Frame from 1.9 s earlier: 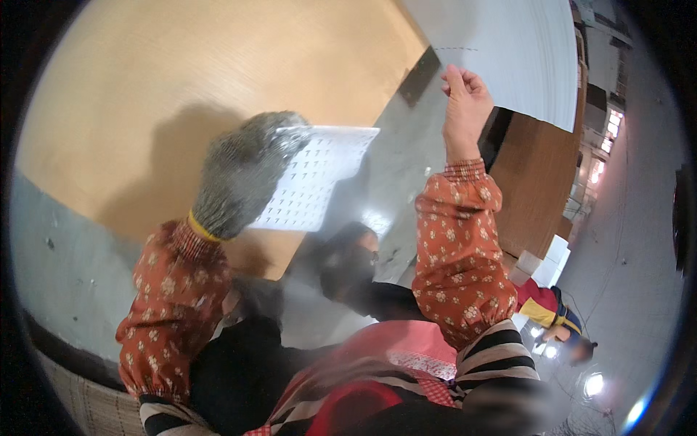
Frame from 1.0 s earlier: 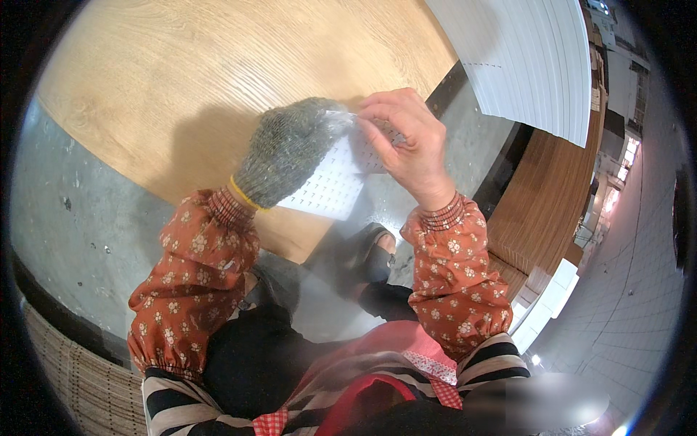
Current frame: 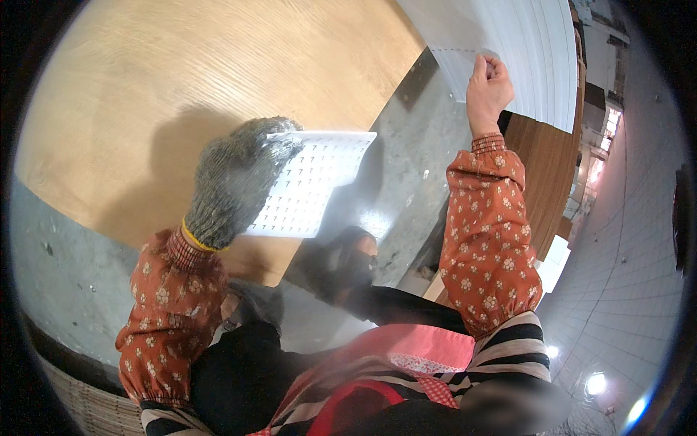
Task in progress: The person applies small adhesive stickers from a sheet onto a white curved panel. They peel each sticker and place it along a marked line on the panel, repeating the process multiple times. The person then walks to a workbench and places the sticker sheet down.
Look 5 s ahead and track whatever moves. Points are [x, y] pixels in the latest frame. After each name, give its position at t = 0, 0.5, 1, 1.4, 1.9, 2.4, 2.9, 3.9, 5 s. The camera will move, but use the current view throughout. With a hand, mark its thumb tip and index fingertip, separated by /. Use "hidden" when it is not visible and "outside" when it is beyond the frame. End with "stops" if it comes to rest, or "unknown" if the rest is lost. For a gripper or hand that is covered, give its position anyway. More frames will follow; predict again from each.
left hand: [287, 157]/[291, 133] [281, 157]/[287, 138] [282, 158]/[287, 140] [283, 167]/[288, 140] [284, 163]/[289, 141] [283, 162]/[290, 138] [296, 157]/[303, 137] [286, 169]/[295, 140] [287, 172]/[294, 143]
right hand: [477, 58]/[478, 60] [476, 56]/[481, 56] [476, 56]/[480, 56] [477, 58]/[483, 58] [477, 57]/[491, 61] [370, 84]/[372, 74] [323, 138]/[323, 129] [489, 75]/[488, 76] [491, 61]/[497, 62]

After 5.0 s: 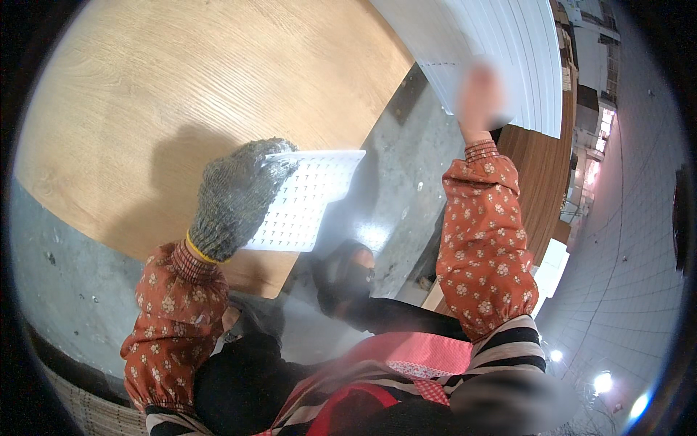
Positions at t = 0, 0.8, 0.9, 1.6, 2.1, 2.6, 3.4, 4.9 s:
white sheet of number stickers: [304, 198] [292, 198] [291, 198] [276, 214] [273, 218] [293, 197] stops
left hand: [280, 181]/[285, 153] [268, 181]/[279, 154] [269, 180]/[280, 153] [270, 170]/[272, 156] [270, 168]/[273, 151] [274, 175]/[283, 152] stops
right hand: [469, 68]/[476, 68] [432, 69]/[435, 71] [412, 74]/[415, 74] [281, 150]/[278, 144] [281, 157]/[277, 150] [456, 76]/[456, 76] [471, 67]/[475, 69] [470, 67]/[474, 76]

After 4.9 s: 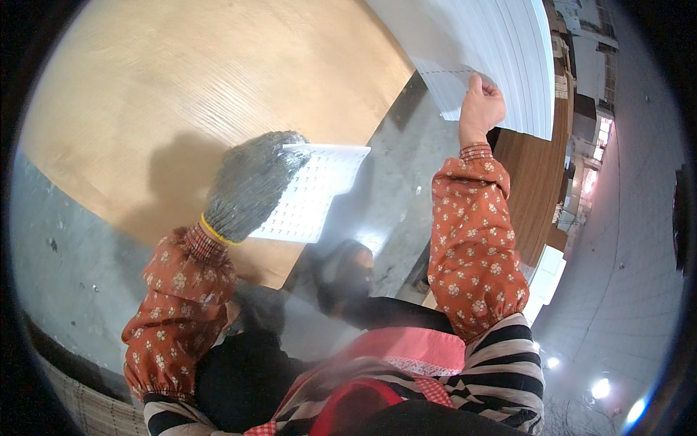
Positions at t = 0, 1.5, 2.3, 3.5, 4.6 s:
white sheet of number stickers: [309, 191] [308, 166] [309, 139] [318, 121] [242, 143]
left hand: [293, 170]/[300, 147] [280, 146]/[278, 104] [281, 125]/[298, 103] [298, 122]/[307, 88] [230, 123]/[233, 106]
right hand: [474, 77]/[477, 85] [329, 155]/[323, 123] [337, 145]/[333, 113] [346, 120]/[345, 101] [493, 93]/[496, 102]

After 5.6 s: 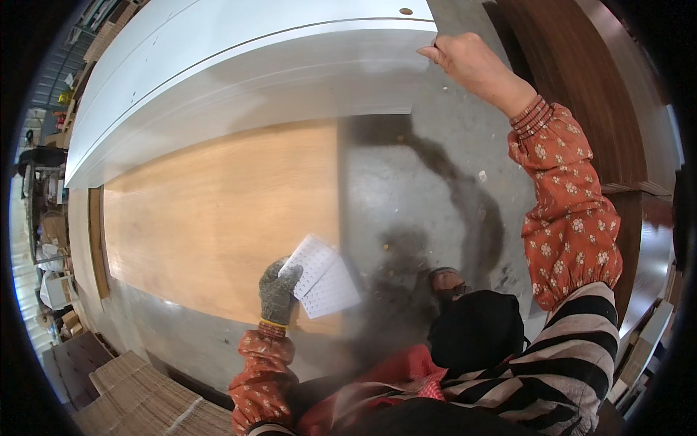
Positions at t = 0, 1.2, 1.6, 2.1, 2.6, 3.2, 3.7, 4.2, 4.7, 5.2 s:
white sheet of number stickers: [320, 277] [324, 279] [321, 283] [354, 182] [355, 153] [301, 230] [317, 253] [334, 249] [315, 248] [315, 241]
left hand: [297, 269]/[297, 259] [301, 273]/[299, 263] [298, 273]/[297, 265] [326, 166]/[328, 157] [318, 138]/[339, 120] [291, 264]/[298, 249] [305, 280]/[310, 266] [315, 252]/[314, 236] [283, 247]/[278, 224] [289, 253]/[272, 222]
right hand: [421, 51]/[443, 52] [428, 73]/[432, 73] [411, 82]/[425, 82] [396, 104]/[396, 104] [393, 124]/[390, 125] [417, 114]/[422, 112] [407, 94]/[421, 93] [396, 127]/[404, 126] [317, 227]/[309, 211] [337, 213]/[324, 197]

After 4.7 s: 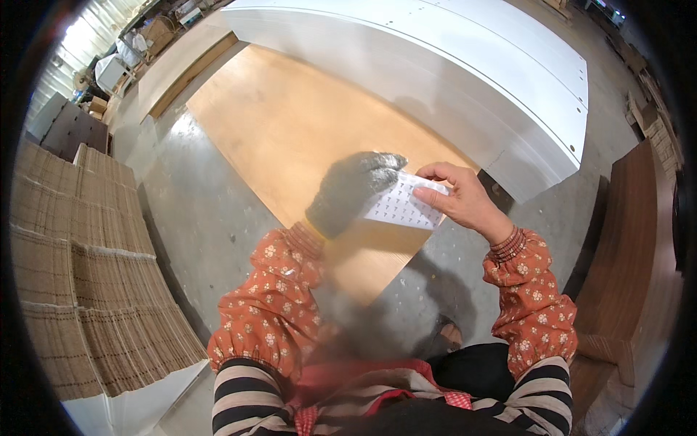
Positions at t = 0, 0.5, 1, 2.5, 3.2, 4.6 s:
left hand: [389, 183]/[399, 168] [390, 190]/[397, 163] [389, 193]/[395, 164] [385, 206]/[392, 187] [376, 207]/[389, 197] [369, 207]/[388, 196]
right hand: [420, 191]/[420, 180] [436, 195]/[436, 180] [431, 198]/[430, 176] [428, 200]/[430, 191] [433, 203]/[436, 194] [432, 198]/[425, 199]

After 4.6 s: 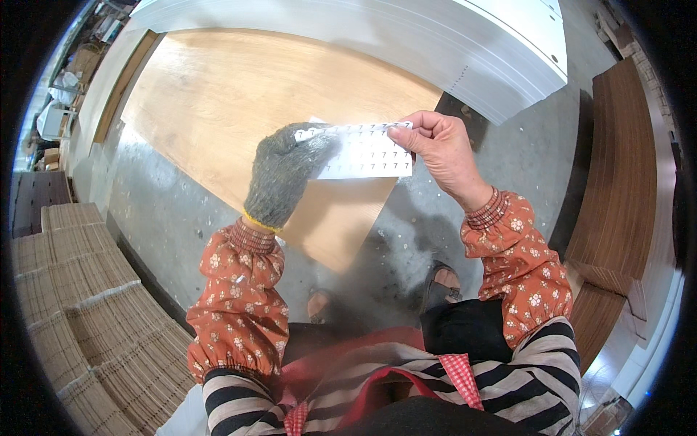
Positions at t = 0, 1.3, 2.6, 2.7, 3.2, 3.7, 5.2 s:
white sheet of number stickers: [357, 150] [362, 152] [353, 155] [352, 155] [353, 166] [355, 176] [360, 191]
small round number sticker: [409, 125] [408, 128] [393, 133] [397, 132] [496, 81] [498, 63] [508, 67]
left hand: [322, 159]/[339, 141] [318, 159]/[342, 140] [318, 159]/[333, 144] [317, 160]/[333, 145] [306, 175]/[325, 155] [311, 184]/[332, 163] [321, 198]/[333, 180]
right hand: [394, 130]/[388, 133] [394, 135]/[394, 140] [402, 138]/[401, 133] [407, 132]/[405, 127] [497, 84]/[499, 86] [499, 69]/[504, 70] [508, 70]/[514, 71]

